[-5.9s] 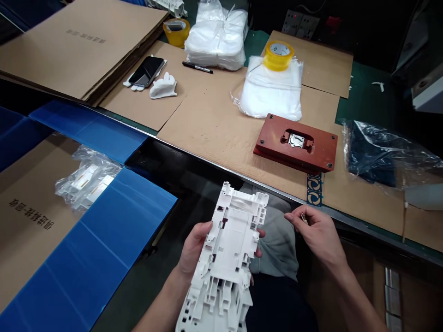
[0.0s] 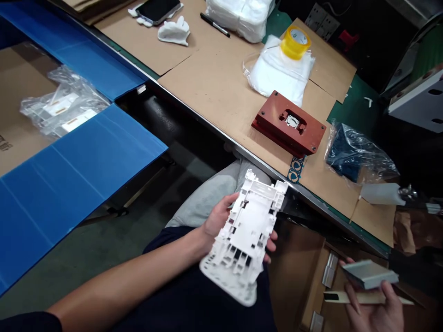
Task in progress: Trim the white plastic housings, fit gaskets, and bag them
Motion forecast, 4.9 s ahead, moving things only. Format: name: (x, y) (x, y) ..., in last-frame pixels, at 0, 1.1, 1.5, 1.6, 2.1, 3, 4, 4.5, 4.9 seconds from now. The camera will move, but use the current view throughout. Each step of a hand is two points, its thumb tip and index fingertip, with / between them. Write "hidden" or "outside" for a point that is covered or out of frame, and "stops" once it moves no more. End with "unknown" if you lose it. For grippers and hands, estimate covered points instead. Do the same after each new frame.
white plastic housing: (246, 235) (244, 201) (253, 199) (256, 191) (256, 184) hidden (244, 187) (250, 188) (248, 188)
metal plate with yellow tape strips: (370, 273) (275, 199) (286, 195) (288, 193) (293, 193) (294, 192) (293, 191) (287, 190) (285, 191)
cream-handled trimming knife: (363, 298) (296, 204) (308, 190) (309, 189) (314, 189) hidden (315, 186) hidden hidden
left hand: (239, 193)/(275, 232) (234, 171)/(253, 177) (239, 170)/(264, 179) (244, 165)/(261, 170) (250, 173)/(247, 154) unknown
right hand: (377, 278)/(362, 264) (278, 193)/(275, 187) (298, 186)/(281, 179) (300, 186)/(282, 176) (304, 185)/(286, 173) (308, 184)/(284, 174) (310, 183)/(288, 172) (301, 184)/(282, 172) (298, 184)/(278, 173)

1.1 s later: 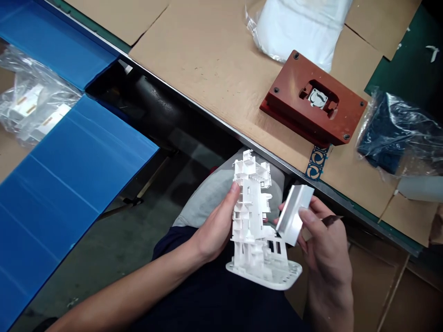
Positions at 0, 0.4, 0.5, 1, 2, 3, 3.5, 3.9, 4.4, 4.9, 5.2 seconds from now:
white plastic housing: (255, 221) (269, 245) (275, 242) (278, 244) hidden (256, 233) (266, 236) (262, 236) (247, 239) (246, 237) (249, 235)
metal plate with yellow tape strips: (294, 214) (312, 217) (316, 216) (324, 221) (328, 222) (325, 218) (315, 212) (311, 211) (318, 216) (324, 223) (319, 220)
cream-handled trimming knife: (324, 224) (347, 216) (350, 216) (361, 220) hidden (363, 216) hidden hidden hidden hidden (362, 217)
left hand: (240, 183)/(265, 184) (247, 204)/(282, 199) (256, 213)/(278, 187) (271, 260)/(258, 164) unknown
right hand: (299, 208)/(293, 195) (331, 209)/(304, 190) (335, 210)/(306, 188) (347, 215)/(312, 185) (354, 216)/(311, 191) (353, 208)/(317, 186) (338, 206)/(307, 184) (331, 203)/(300, 184) (349, 211)/(310, 181) (358, 218)/(309, 182) (350, 212)/(304, 178)

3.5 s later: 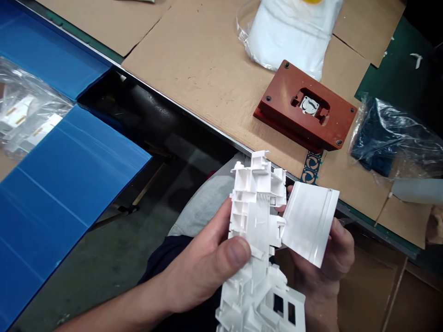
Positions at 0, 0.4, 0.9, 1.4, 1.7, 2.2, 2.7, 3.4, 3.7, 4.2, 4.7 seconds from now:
white plastic housing: (258, 254) (254, 254) (240, 254) (240, 252) (243, 249) (246, 245) (251, 225) (247, 225) (246, 229) (242, 237) (240, 236)
metal plate with yellow tape strips: (309, 222) (306, 222) (313, 227) (318, 235) (314, 231) (310, 222) (260, 212) (252, 210) (248, 215) (245, 219) (243, 218)
cream-handled trimming knife: hidden hidden hidden hidden (356, 227) (319, 226) (293, 225) (296, 222) (280, 218) (276, 222) (277, 221)
left hand: (251, 233)/(259, 185) (231, 228)/(260, 190) (230, 223)/(279, 211) (226, 225)/(282, 217) (229, 229)/(282, 216) (236, 223)/(275, 205) (261, 225)/(254, 188) (256, 227)/(254, 190) (256, 226)/(259, 195) (257, 229)/(264, 199) (251, 224)/(260, 202)
right hand: (332, 216)/(301, 193) (325, 213)/(294, 193) (342, 222)/(304, 190) (351, 230)/(302, 192) (344, 223)/(298, 187) (333, 214)/(303, 192) (263, 218)/(269, 195) (261, 216)/(265, 196) (258, 224)/(257, 193) (256, 231)/(248, 203) (251, 226)/(246, 201)

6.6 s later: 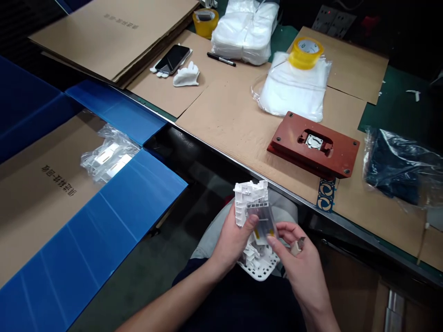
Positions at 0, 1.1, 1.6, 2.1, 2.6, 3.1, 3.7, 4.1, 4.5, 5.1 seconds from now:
white plastic housing: (253, 229) (263, 242) (265, 242) (265, 245) (263, 239) (248, 265) (248, 271) (245, 266) (260, 242) (263, 227)
metal plate with yellow tape strips: (263, 225) (268, 233) (269, 231) (267, 232) (264, 231) (249, 260) (250, 263) (248, 256) (260, 241) hidden
cream-handled trimming knife: (298, 245) (308, 248) (304, 243) (306, 243) (295, 244) (269, 276) (273, 281) (269, 271) (342, 243) (355, 207)
dark square gasket: (324, 203) (324, 203) (324, 203) (324, 203) (324, 203) (324, 203) (324, 203) (324, 203) (324, 203) (332, 190)
left hand: (257, 212)/(252, 197) (253, 207)/(265, 208) (252, 207)/(267, 209) (248, 206)/(268, 211) (267, 236)/(258, 210) (256, 285)/(244, 233) (260, 291)/(249, 249) (256, 282)/(247, 244) (269, 242)/(259, 219) (274, 241)/(264, 217)
right hand: (273, 237)/(276, 229) (275, 237)/(284, 218) (273, 232)/(280, 227) (275, 233)/(286, 219) (268, 237)/(265, 223) (249, 271)/(250, 250) (252, 276)/(250, 254) (250, 266)/(247, 247) (317, 226)/(304, 219) (345, 197)/(343, 190)

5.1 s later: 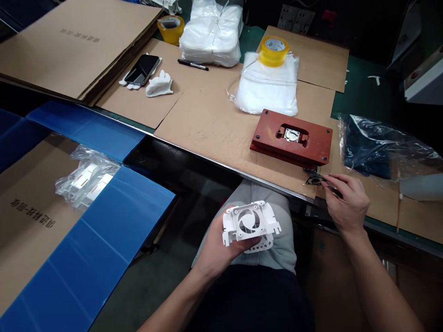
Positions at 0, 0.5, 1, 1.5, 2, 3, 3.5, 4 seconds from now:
white plastic housing: (251, 227) (244, 220) (238, 217) (242, 217) (242, 219) (250, 203) (286, 182) (354, 106)
metal plate with yellow tape strips: hidden hidden hidden hidden hidden (245, 203) (281, 179) (345, 117)
cream-handled trimming knife: (335, 191) (349, 219) (289, 245) (288, 242) (287, 240) (288, 230) (306, 221) outside
dark square gasket: (314, 179) (326, 187) (249, 225) (251, 223) (249, 222) (219, 187) (245, 168) hidden
left hand: (262, 238)/(252, 217) (248, 225)/(239, 217) (243, 221)/(237, 219) (247, 223)/(242, 220) (248, 222)/(240, 220) (251, 205)/(239, 197) (258, 185)/(244, 161) (227, 178)/(209, 157)
right hand: (326, 183)/(323, 177) (329, 198)/(341, 183) (265, 229)/(273, 209) (265, 226)/(273, 207) (263, 225)/(271, 206) (289, 212)/(281, 189) (326, 182)/(313, 169) (404, 103)/outside

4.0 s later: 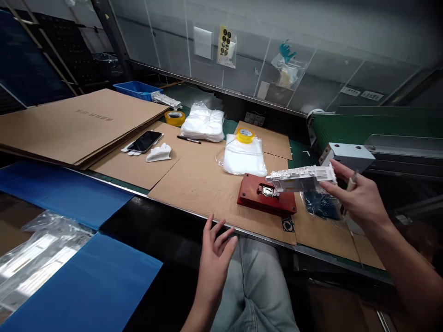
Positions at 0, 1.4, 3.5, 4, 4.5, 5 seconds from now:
white plastic housing: (302, 179) (239, 217) hidden (208, 274) (226, 293) (230, 302)
cream-handled trimming knife: (350, 186) hidden (258, 141) (265, 154) (271, 269) (286, 275)
clear plastic bag: hidden hidden (246, 153) (249, 147) (249, 257) (262, 259)
left hand: (232, 234)/(213, 215) (224, 203)/(241, 199) unknown
right hand: (322, 180)/(331, 161) (292, 176)/(282, 168) (251, 145)/(254, 145) (247, 147)/(249, 145) (254, 246)/(254, 254) (267, 263)/(267, 265)

